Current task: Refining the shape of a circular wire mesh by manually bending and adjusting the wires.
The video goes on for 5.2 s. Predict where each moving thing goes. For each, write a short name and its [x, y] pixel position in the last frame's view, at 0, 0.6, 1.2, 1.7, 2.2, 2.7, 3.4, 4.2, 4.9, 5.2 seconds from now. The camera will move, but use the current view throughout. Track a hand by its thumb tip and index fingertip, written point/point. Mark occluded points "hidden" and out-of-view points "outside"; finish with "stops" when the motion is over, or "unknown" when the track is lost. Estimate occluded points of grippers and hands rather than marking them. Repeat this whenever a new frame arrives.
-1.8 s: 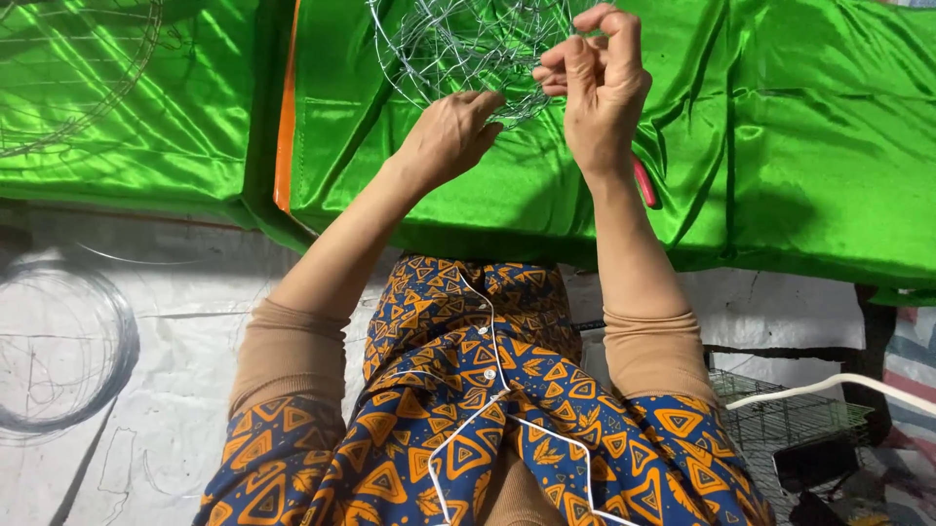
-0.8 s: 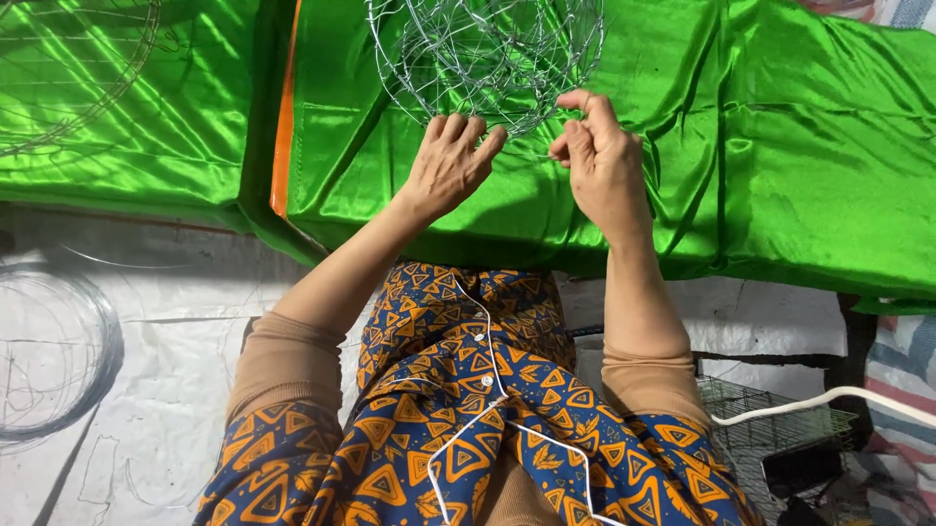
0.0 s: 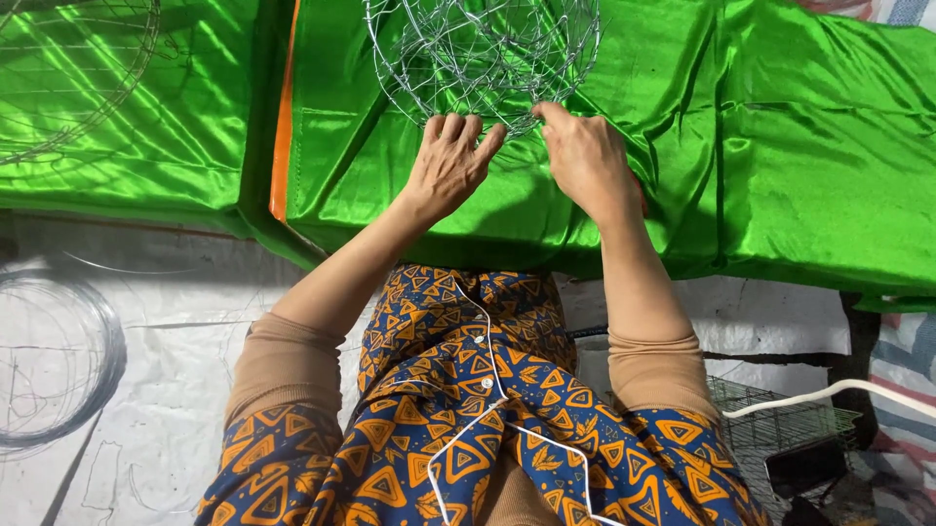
left hand: [473, 151]/[494, 131] [522, 141]/[510, 121] [533, 147]/[520, 132] [515, 136]/[510, 134] [524, 144]/[512, 146] [475, 61]/[503, 27] [491, 42]/[480, 18] [489, 56]/[490, 18] [477, 124]/[485, 124] [478, 127]/[496, 114]
right hand: [546, 136]/[529, 122] [519, 123]/[524, 105] [514, 113]/[522, 117] [508, 61]/[506, 37] [508, 45]/[514, 27] [517, 46]/[521, 53] [506, 46]/[504, 38] [507, 21]/[503, 25] [512, 20]/[504, 20] [507, 16]/[526, 52]

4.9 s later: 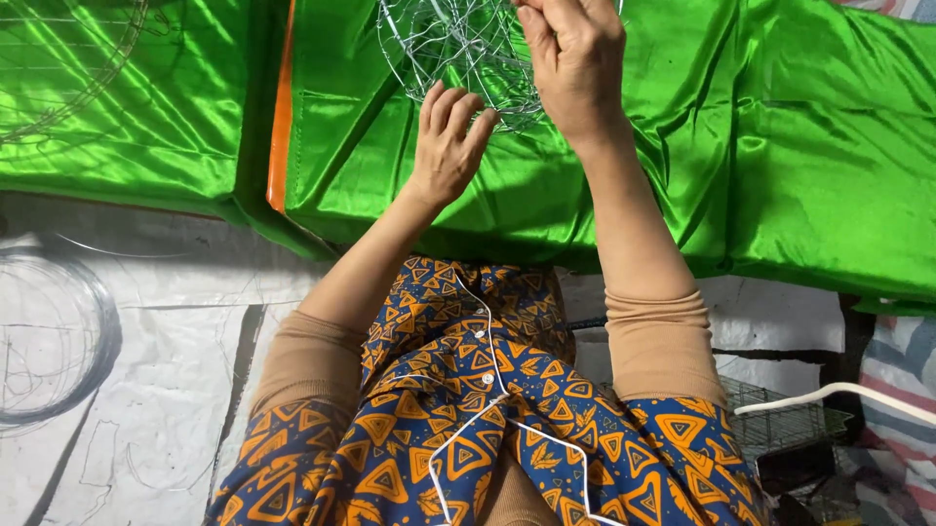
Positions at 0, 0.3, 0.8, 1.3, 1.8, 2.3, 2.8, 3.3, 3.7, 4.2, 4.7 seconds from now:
round silver wire mesh basket: [491, 41] [495, 42] [495, 38] [494, 33] [495, 27] [495, 23] [497, 24] [501, 22] [500, 13] stops
left hand: [484, 112]/[492, 112] [484, 115]/[504, 103] [501, 106]/[504, 101] [483, 111]/[499, 98] [518, 107]/[483, 115] [510, 102]/[504, 83] [511, 80]/[496, 63] [515, 73]/[462, 65] [517, 67]/[487, 36] [526, 63]/[496, 40] [527, 60]/[489, 22]
right hand: [526, 3]/[518, 3] outside/[539, 39] outside/[533, 39] outside outside [526, 4]/outside [527, 38]/[520, 27] [531, 29]/outside outside outside outside

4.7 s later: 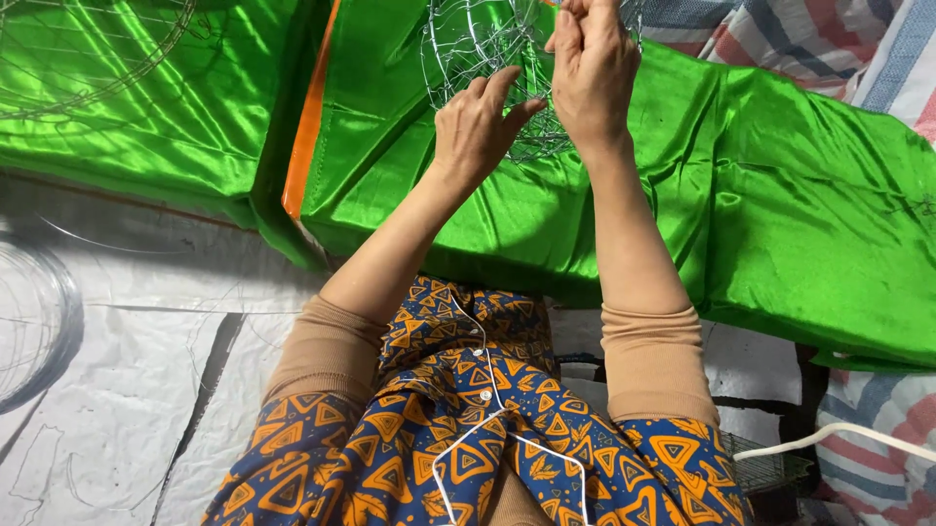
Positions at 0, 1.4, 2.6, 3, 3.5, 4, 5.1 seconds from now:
round silver wire mesh basket: [526, 58] [509, 62] [510, 66] [515, 73] [520, 69] stops
left hand: [543, 105]/[512, 68] [518, 95]/[536, 68] [489, 122]/[510, 84] [441, 152]/[450, 140] [465, 159]/[469, 142] [473, 165]/[489, 141] [462, 184]/[488, 153]
right hand: [568, 11]/[564, 15] [604, 10]/[587, 20] [611, 10]/[608, 11] [553, 129]/[548, 130] [515, 137]/[511, 131] [528, 129]/[529, 124] [498, 156]/[503, 152]

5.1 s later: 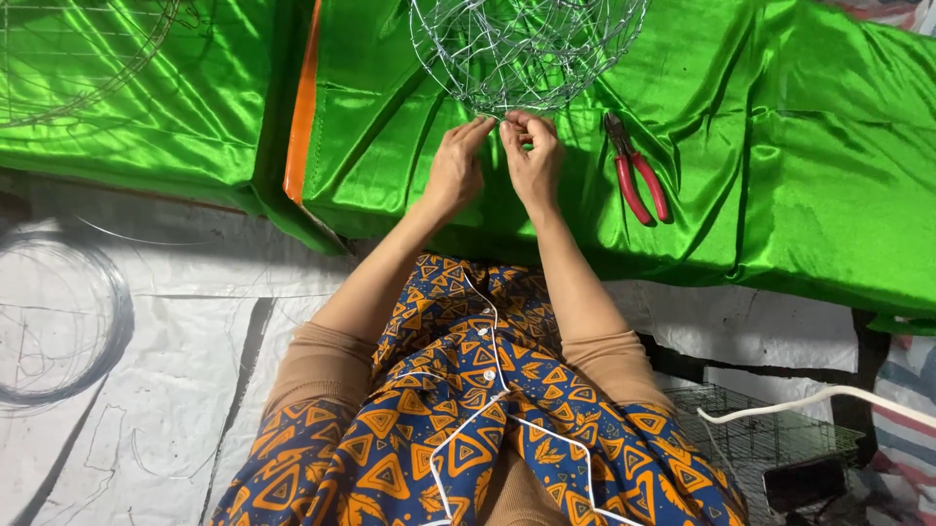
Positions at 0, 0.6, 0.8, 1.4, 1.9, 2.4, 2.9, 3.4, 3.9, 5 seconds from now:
left hand: [470, 156]/[495, 120] [477, 96]/[469, 97] [499, 76]/[490, 79] [501, 67]/[486, 69] [495, 69]/[485, 72] [491, 95]/[482, 103] [478, 111]/[473, 108] [486, 80]/[479, 86] [485, 66]/[474, 55] [499, 80]/[511, 81]
right hand: [504, 123]/[510, 118] [519, 112]/[511, 104] [528, 90]/[527, 88] [543, 77]/[544, 83] [535, 82]/[539, 88] [533, 85]/[533, 95] [563, 83]/[572, 88] [564, 74]/[563, 88] [505, 90]/[519, 94] [535, 100]/[528, 81]

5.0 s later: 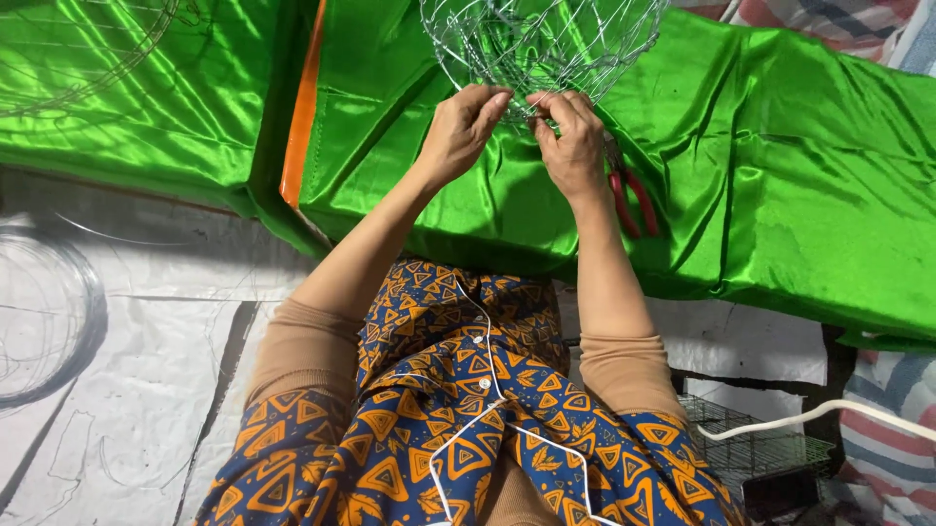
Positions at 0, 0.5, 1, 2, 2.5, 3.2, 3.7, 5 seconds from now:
round silver wire mesh basket: [540, 35] [533, 44] [535, 46] [529, 58] [525, 59] [524, 61] [521, 66] [529, 58]
left hand: [505, 97]/[514, 97] [501, 98]/[491, 120] [507, 114]/[502, 127] [489, 132]/[503, 136] [510, 153]/[507, 143] [504, 145]/[505, 140] [468, 143]/[476, 135] [466, 156]/[475, 152]
right hand: [537, 117]/[531, 99] [535, 121]/[530, 98] [546, 97]/[565, 79] [521, 99]/[528, 104] [517, 113]/[523, 118] [550, 134]/[564, 113] [558, 158]/[558, 148] [633, 173]/[632, 159]

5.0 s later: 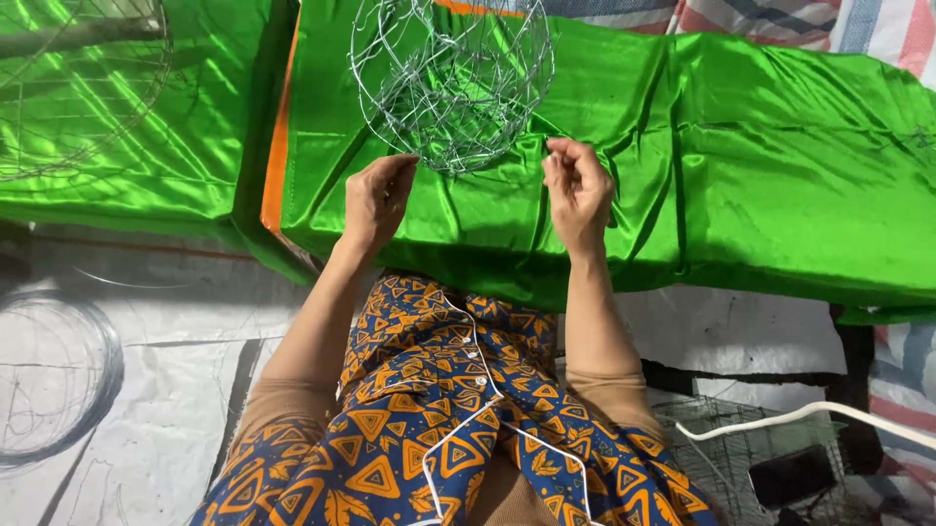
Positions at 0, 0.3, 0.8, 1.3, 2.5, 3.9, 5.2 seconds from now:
round silver wire mesh basket: [450, 76] [448, 68] [449, 53] [445, 59] [438, 51] [442, 62] [428, 28]
left hand: [411, 166]/[418, 161] [420, 161]/[425, 154] [469, 119]/[478, 101] [461, 96]/[476, 75] [456, 103]/[475, 83] [345, 56]/[328, 55] [356, 1]/outside
right hand: [551, 158]/[549, 147] [547, 76]/[543, 56] [506, 43]/[503, 50] [490, 58]/[491, 52] [484, 54]/[487, 48] [527, 38]/outside [468, 29]/[471, 16]

